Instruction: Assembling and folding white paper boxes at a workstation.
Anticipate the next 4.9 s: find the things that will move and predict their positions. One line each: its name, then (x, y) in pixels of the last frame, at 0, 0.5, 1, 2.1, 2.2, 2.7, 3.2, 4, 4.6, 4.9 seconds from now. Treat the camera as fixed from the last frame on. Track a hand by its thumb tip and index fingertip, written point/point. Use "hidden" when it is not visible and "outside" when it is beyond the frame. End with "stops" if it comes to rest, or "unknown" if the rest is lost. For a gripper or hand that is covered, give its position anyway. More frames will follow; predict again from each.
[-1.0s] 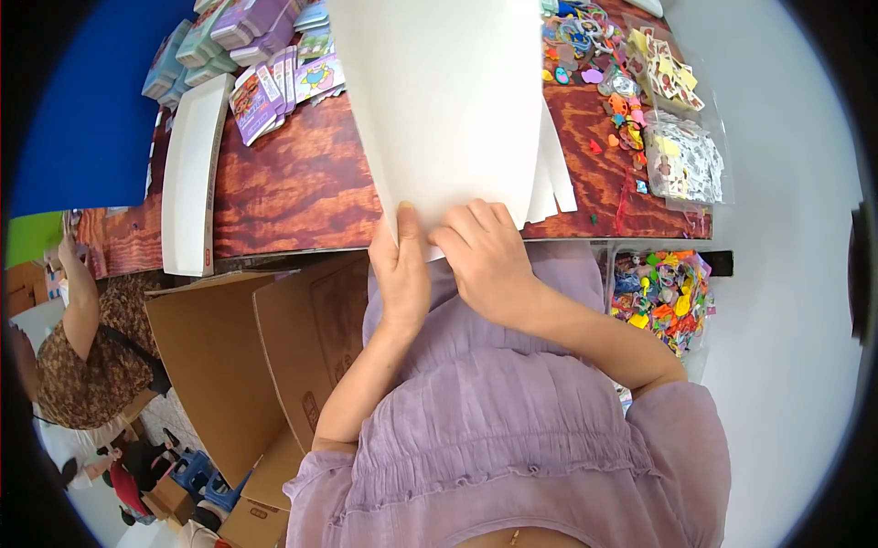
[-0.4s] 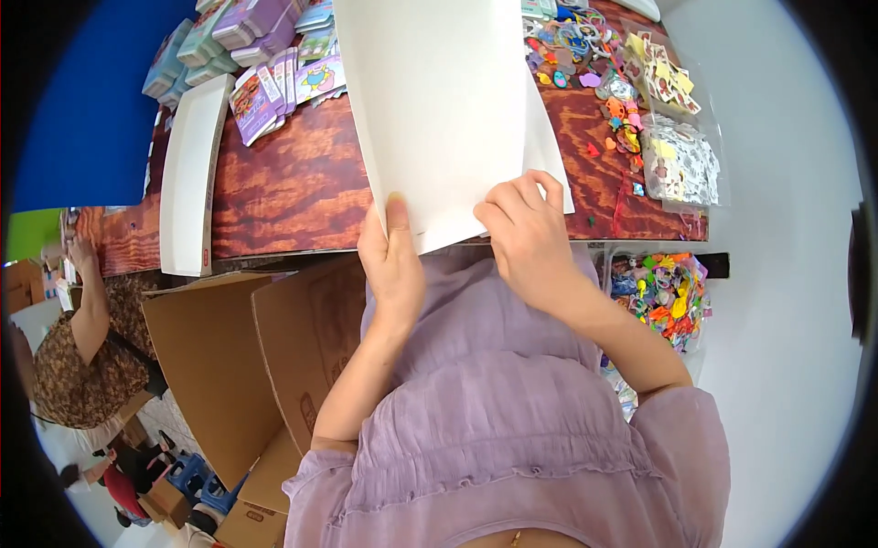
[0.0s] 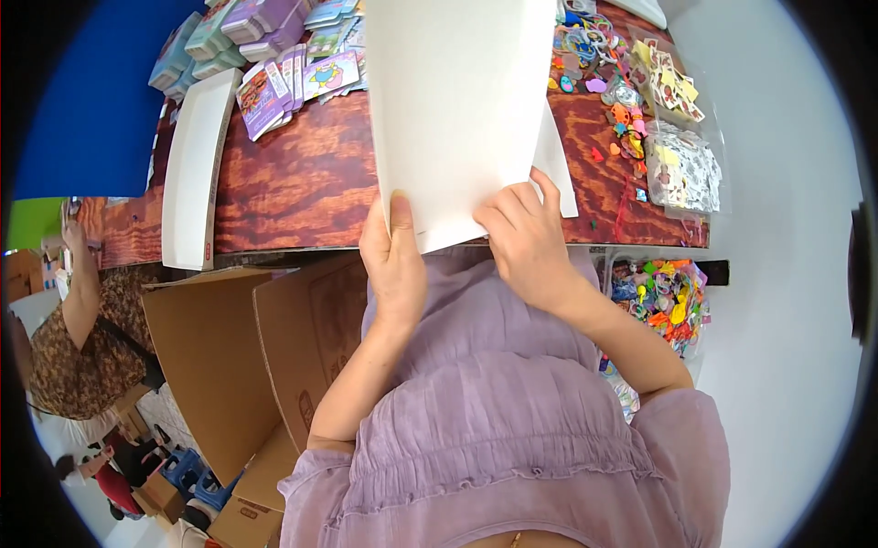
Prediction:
white paper box: (458, 99) (475, 112) (513, 175) (481, 127) (479, 125) (484, 128) (473, 126) (473, 126) (479, 118) (477, 117)
left hand: (397, 189)/(419, 198) (409, 188)/(422, 207) (395, 177)/(403, 185) (394, 272)/(403, 259) (408, 258)/(425, 241) (427, 259)/(444, 245) (420, 270)/(432, 259) (441, 255)/(454, 244) (455, 238)/(462, 229) (452, 241)/(461, 231)
right hand: (499, 228)/(483, 220) (490, 242)/(480, 237) (590, 101)/(549, 33) (553, 166)/(542, 132) (565, 191)/(546, 166) (560, 235)/(550, 219) (543, 238)/(519, 221) (537, 242)/(517, 223) (528, 235)/(530, 228) (528, 239)/(528, 228)

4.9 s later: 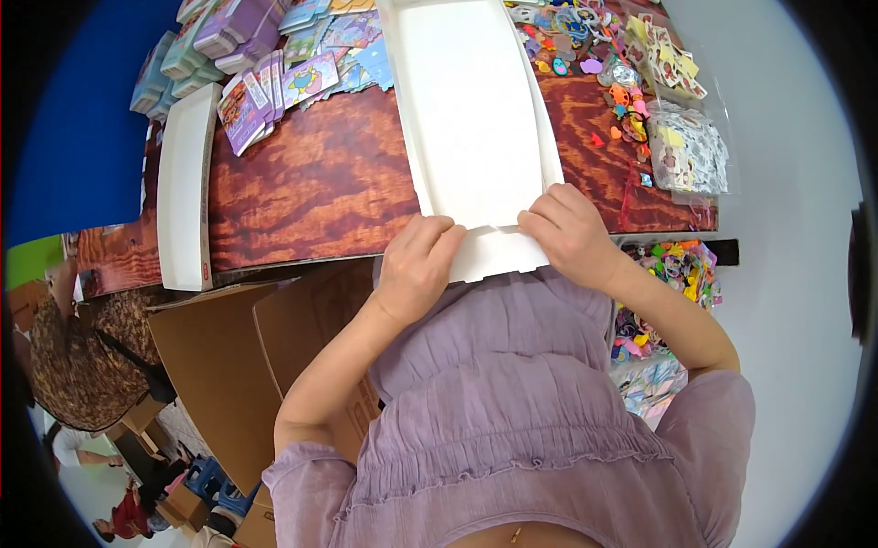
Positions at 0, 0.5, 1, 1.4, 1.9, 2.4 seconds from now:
left hand: (450, 241)/(459, 230) (478, 285)/(465, 221) (447, 253)/(453, 231) (454, 242)/(454, 226) (447, 242)/(456, 231) (441, 254)/(445, 243)
right hand: (529, 234)/(529, 223) (540, 254)/(515, 205) (522, 243)/(527, 231) (509, 213)/(517, 202) (517, 239)/(506, 224) (511, 238)/(502, 237)

